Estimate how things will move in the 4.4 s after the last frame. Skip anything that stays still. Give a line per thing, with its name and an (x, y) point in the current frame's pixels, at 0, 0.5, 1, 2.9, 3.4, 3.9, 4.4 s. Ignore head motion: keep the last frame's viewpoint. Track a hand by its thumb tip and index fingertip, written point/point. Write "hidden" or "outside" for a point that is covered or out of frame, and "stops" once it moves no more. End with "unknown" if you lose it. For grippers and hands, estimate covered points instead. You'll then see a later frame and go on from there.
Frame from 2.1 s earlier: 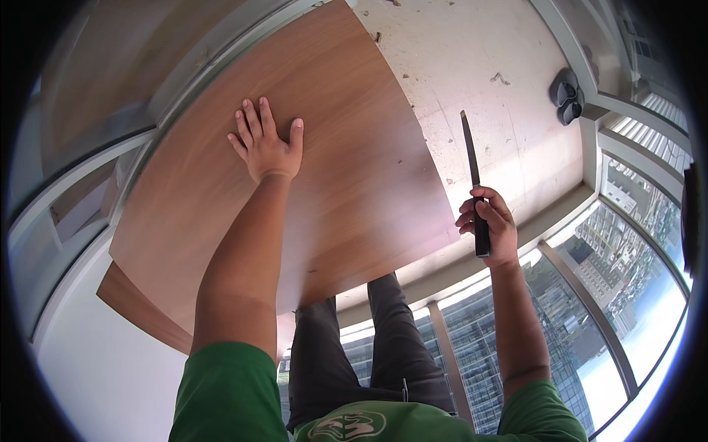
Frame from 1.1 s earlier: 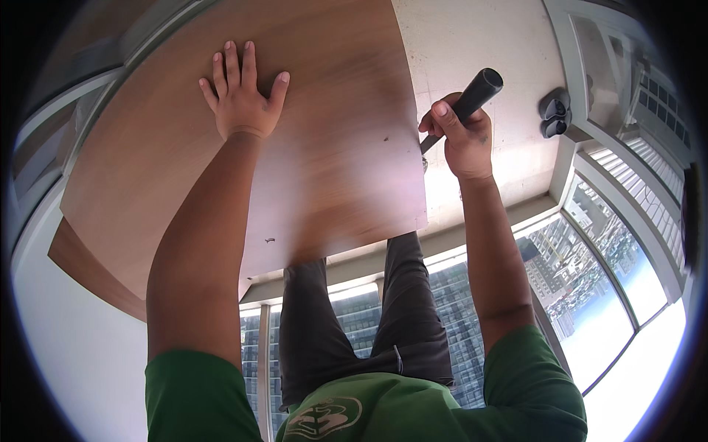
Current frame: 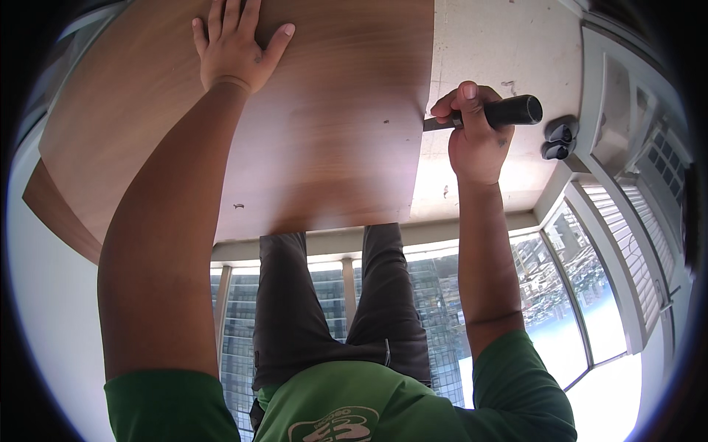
metal file with black handle: (450, 120) (442, 117) (446, 105) (449, 76) (448, 85) (446, 56) (451, 58)
right hand: (462, 83)/(450, 99) (457, 56)/(469, 102) (448, 51)/(467, 87) (449, 13)/(464, 46) (452, 35)/(468, 62) (447, 20)/(462, 42) (447, 18)/(462, 38)

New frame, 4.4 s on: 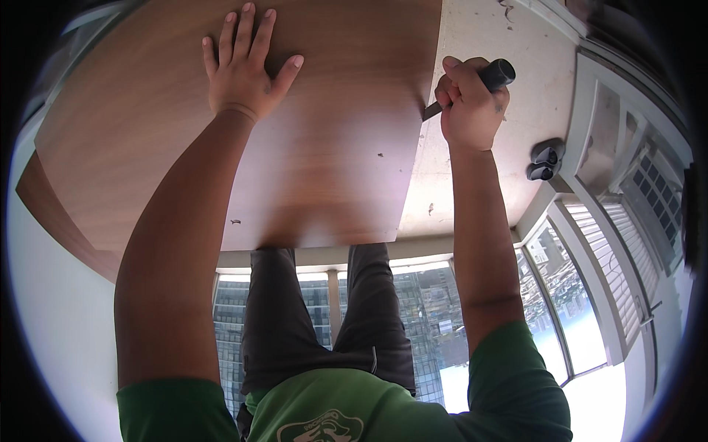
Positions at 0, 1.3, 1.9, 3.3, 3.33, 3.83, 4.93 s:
metal file with black handle: (445, 104) (457, 117) (452, 98) (444, 129) (444, 129) (441, 114) (448, 145)
right hand: (446, 64)/(456, 86) (451, 154)/(437, 135) (446, 114)/(441, 138) (437, 130)/(433, 157) (435, 131)/(432, 158) (437, 120)/(433, 144) (443, 149)/(437, 178)

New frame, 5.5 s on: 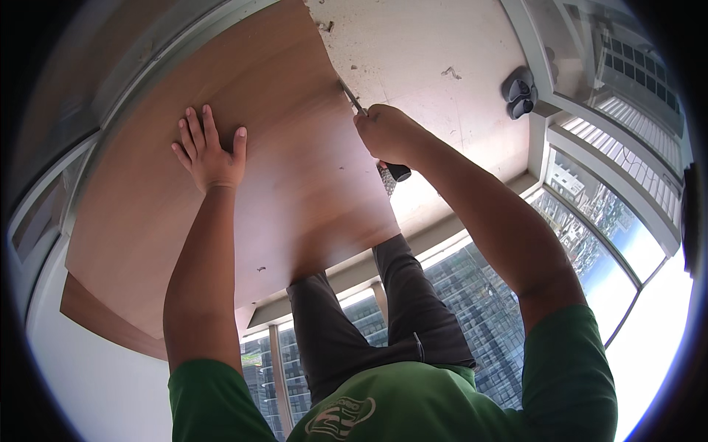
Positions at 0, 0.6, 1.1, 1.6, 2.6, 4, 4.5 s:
metal file with black handle: (363, 113) (353, 117) (360, 128) (379, 150) (392, 190) (377, 164) (363, 126)
right hand: (356, 123)/(368, 138) (340, 142)/(356, 140) (356, 134)/(368, 152) (375, 157)/(385, 173) (389, 195)/(398, 209) (369, 170)/(376, 186) (352, 126)/(363, 142)

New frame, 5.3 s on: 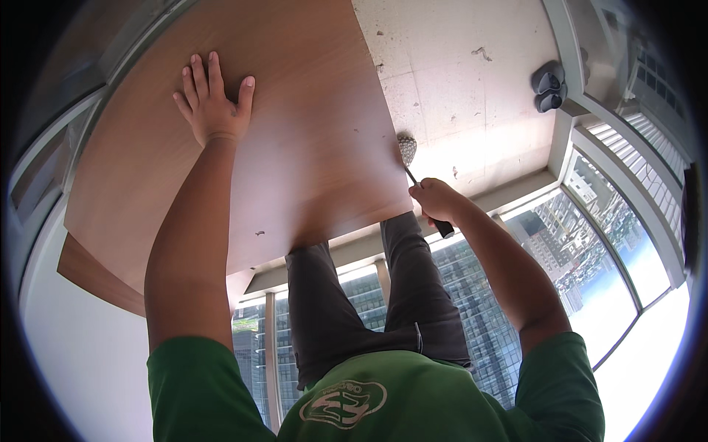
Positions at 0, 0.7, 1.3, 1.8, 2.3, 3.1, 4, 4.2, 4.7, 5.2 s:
metal file with black handle: (418, 187) (433, 143) (438, 135) outside outside outside outside outside outside outside
right hand: (410, 187)/(418, 203) (446, 182)/(433, 149) (429, 155)/(434, 135) outside outside outside outside outside outside outside

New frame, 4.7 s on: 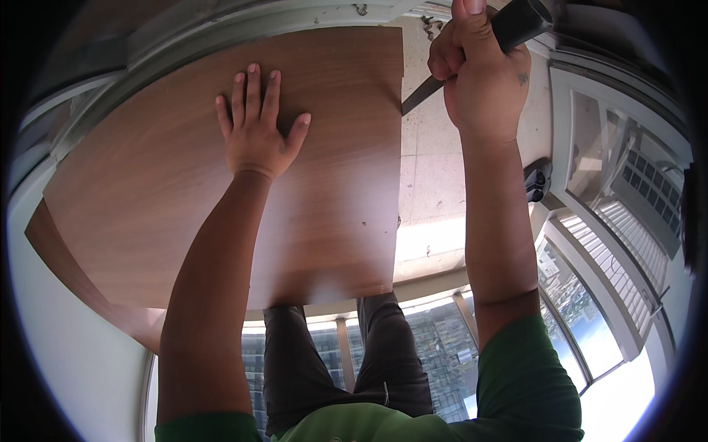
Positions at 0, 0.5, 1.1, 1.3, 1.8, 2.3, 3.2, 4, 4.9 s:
metal file with black handle: (448, 74) (431, 59) (430, 60) (417, 48) (440, 48) (414, 31) (423, 10) (422, 8) (472, 150)
right hand: outside/(463, 33) outside/(439, 19) outside/(445, 24) outside/(419, 22) outside/(459, 7) outside/(417, 13) outside outside (508, 205)/(460, 147)

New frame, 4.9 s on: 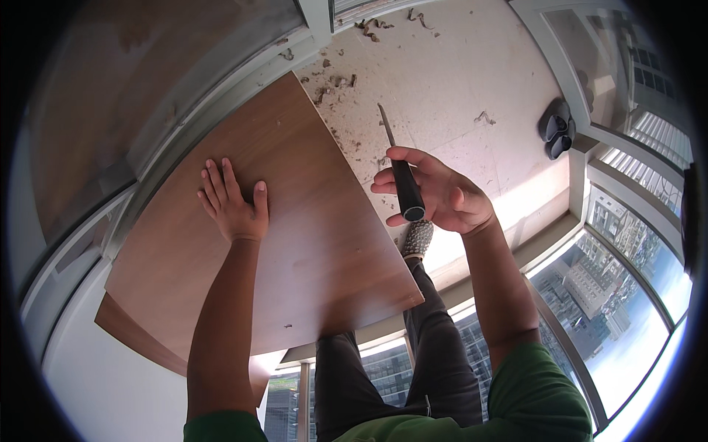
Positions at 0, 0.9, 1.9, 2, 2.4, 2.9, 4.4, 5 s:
metal file with black handle: (395, 152) (360, 153) (317, 113) (315, 107) (315, 108) (314, 101) (336, 132) (318, 113)
right hand: (455, 195)/(393, 151) (362, 177)/(359, 164) (309, 124)/(314, 112) (310, 119)/(310, 118) (318, 115)/(317, 124) (307, 114)/(309, 116) (333, 142)/(334, 149) (318, 129)/(312, 137)

